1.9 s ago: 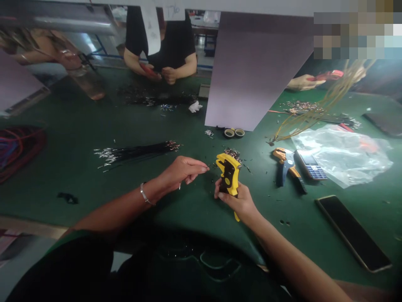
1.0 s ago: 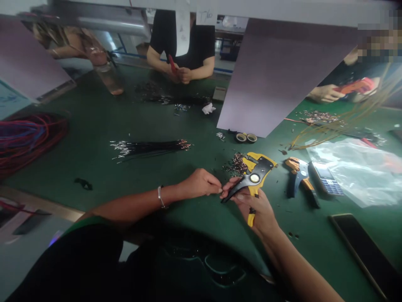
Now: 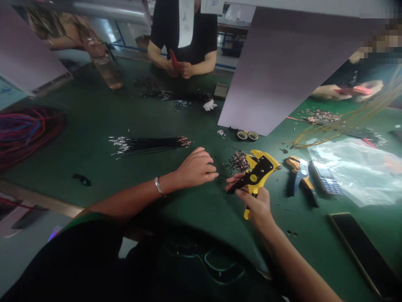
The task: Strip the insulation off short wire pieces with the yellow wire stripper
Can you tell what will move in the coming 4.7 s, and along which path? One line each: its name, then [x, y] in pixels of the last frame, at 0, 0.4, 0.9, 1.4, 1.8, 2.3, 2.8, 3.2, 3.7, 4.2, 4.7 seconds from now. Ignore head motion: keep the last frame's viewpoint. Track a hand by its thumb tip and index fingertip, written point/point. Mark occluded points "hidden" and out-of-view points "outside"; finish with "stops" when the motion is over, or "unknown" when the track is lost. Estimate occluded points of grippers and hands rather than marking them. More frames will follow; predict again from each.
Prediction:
yellow and black wire stripper: [254, 178] [259, 179] [267, 174] [266, 173] [245, 179] [239, 184] [248, 184] [243, 187] [242, 189] stops
short black wire piece: [219, 173] [223, 178] [218, 184] [216, 178] [211, 167] [213, 172] [215, 167] [217, 169] stops
right hand: [236, 190]/[238, 178] [240, 193]/[239, 180] [250, 190]/[245, 175] [250, 189]/[246, 175] [233, 197]/[228, 184] [227, 201]/[224, 187] [240, 207]/[228, 190] [237, 211]/[224, 195] [235, 213]/[223, 198] [234, 213]/[222, 198] [231, 212]/[223, 200]

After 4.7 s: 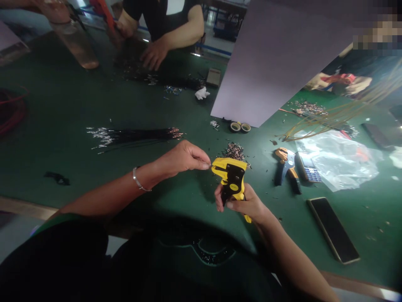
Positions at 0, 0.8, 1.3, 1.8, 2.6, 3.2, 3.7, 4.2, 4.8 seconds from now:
yellow and black wire stripper: [234, 185] [230, 186] [224, 185] [224, 185] [232, 182] [233, 182] [233, 184] [232, 184] [230, 184]
right hand: [226, 206]/[218, 195] [219, 205]/[221, 202] [216, 203]/[217, 198] [216, 202]/[217, 198] [226, 207]/[218, 194] [227, 207]/[219, 193] [225, 205]/[219, 195] [223, 204]/[220, 197] [220, 203]/[220, 198]

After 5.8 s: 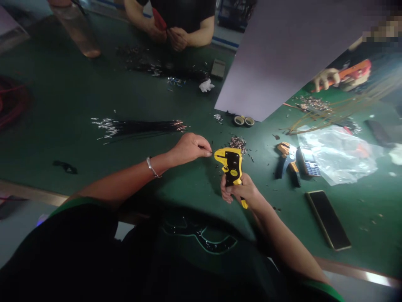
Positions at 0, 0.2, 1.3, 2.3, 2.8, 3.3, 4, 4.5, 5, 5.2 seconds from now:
short black wire piece: [212, 153] [215, 152] [217, 166] [218, 169] [219, 171] [212, 152] stops
left hand: [210, 154]/[211, 155] [211, 153]/[211, 154] [221, 164]/[218, 165] [222, 167]/[221, 170] [223, 170]/[223, 172] [213, 154]/[213, 155] [211, 153]/[211, 157] stops
right hand: [226, 191]/[225, 186] [227, 189]/[226, 183] [225, 184]/[223, 171] [222, 185]/[222, 177] [224, 187]/[222, 179] [228, 186]/[224, 172] [227, 193]/[220, 181] [225, 194]/[222, 188] [229, 196]/[225, 190] [229, 195]/[225, 190]

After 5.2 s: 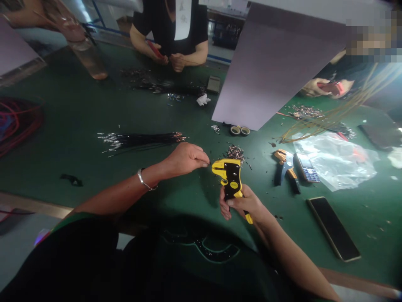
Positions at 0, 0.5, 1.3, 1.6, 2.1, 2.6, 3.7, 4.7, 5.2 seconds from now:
yellow and black wire stripper: [234, 184] [235, 184] [238, 180] [232, 182] [221, 187] [213, 195] [218, 198] [284, 175] [232, 187]
short black wire piece: [210, 164] [209, 162] [205, 156] [198, 144] [195, 149] [194, 157] [201, 170] hidden hidden
left hand: [207, 164]/[209, 169] [205, 160]/[207, 163] [205, 149]/[209, 155] [203, 147]/[208, 146] [199, 150]/[205, 142] [199, 155]/[206, 149] [203, 166]/[210, 164] [191, 150]/[197, 145] [190, 149]/[196, 144]
right hand: [228, 204]/[224, 199] [226, 201]/[224, 197] [228, 197]/[226, 193] [222, 200]/[221, 195] [213, 205]/[213, 201] [210, 213]/[208, 206] [220, 220]/[213, 213] [265, 195]/[262, 187] [229, 207]/[222, 196]

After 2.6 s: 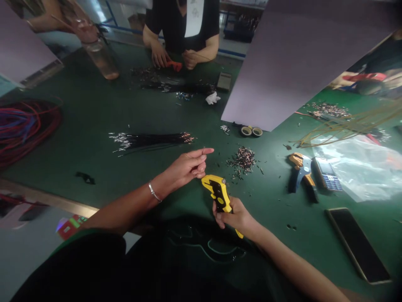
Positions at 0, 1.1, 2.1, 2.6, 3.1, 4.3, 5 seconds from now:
yellow and black wire stripper: [220, 200] [227, 205] [302, 185] [239, 194] [235, 195] [215, 214] [215, 214]
short black wire piece: [202, 159] [209, 173] hidden hidden hidden [201, 169] [209, 175]
left hand: [208, 158]/[214, 152] [212, 170]/[219, 167] [199, 152]/[205, 147] [198, 151]/[204, 146] [197, 150]/[203, 144] [204, 156]/[210, 149] [205, 158]/[211, 152]
right hand: [218, 218]/[215, 211] [228, 227]/[221, 219] [278, 204]/[275, 195] [238, 214]/[231, 201] [232, 204]/[232, 200] [204, 188]/[203, 183] [214, 181]/[212, 182]

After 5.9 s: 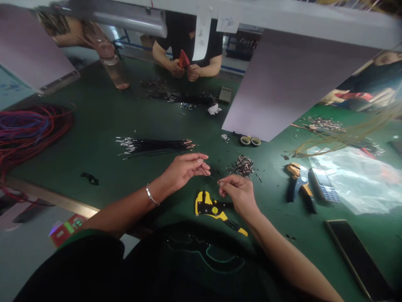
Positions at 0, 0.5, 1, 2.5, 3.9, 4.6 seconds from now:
yellow and black wire stripper: [215, 211] [215, 211] [215, 211] [215, 211] [245, 191] [257, 191]
short black wire piece: [214, 178] [219, 179] [220, 180] [221, 198] [209, 166] [216, 174]
left hand: [203, 161]/[207, 158] [200, 159]/[202, 155] [204, 165]/[212, 160] [213, 202]/[207, 209] [206, 167]/[208, 171] [214, 173]/[215, 175]
right hand: [220, 183]/[219, 186] [223, 183]/[222, 186] [222, 183]/[222, 186] [226, 199]/[226, 206] [242, 203]/[239, 191] [251, 214]/[239, 194]

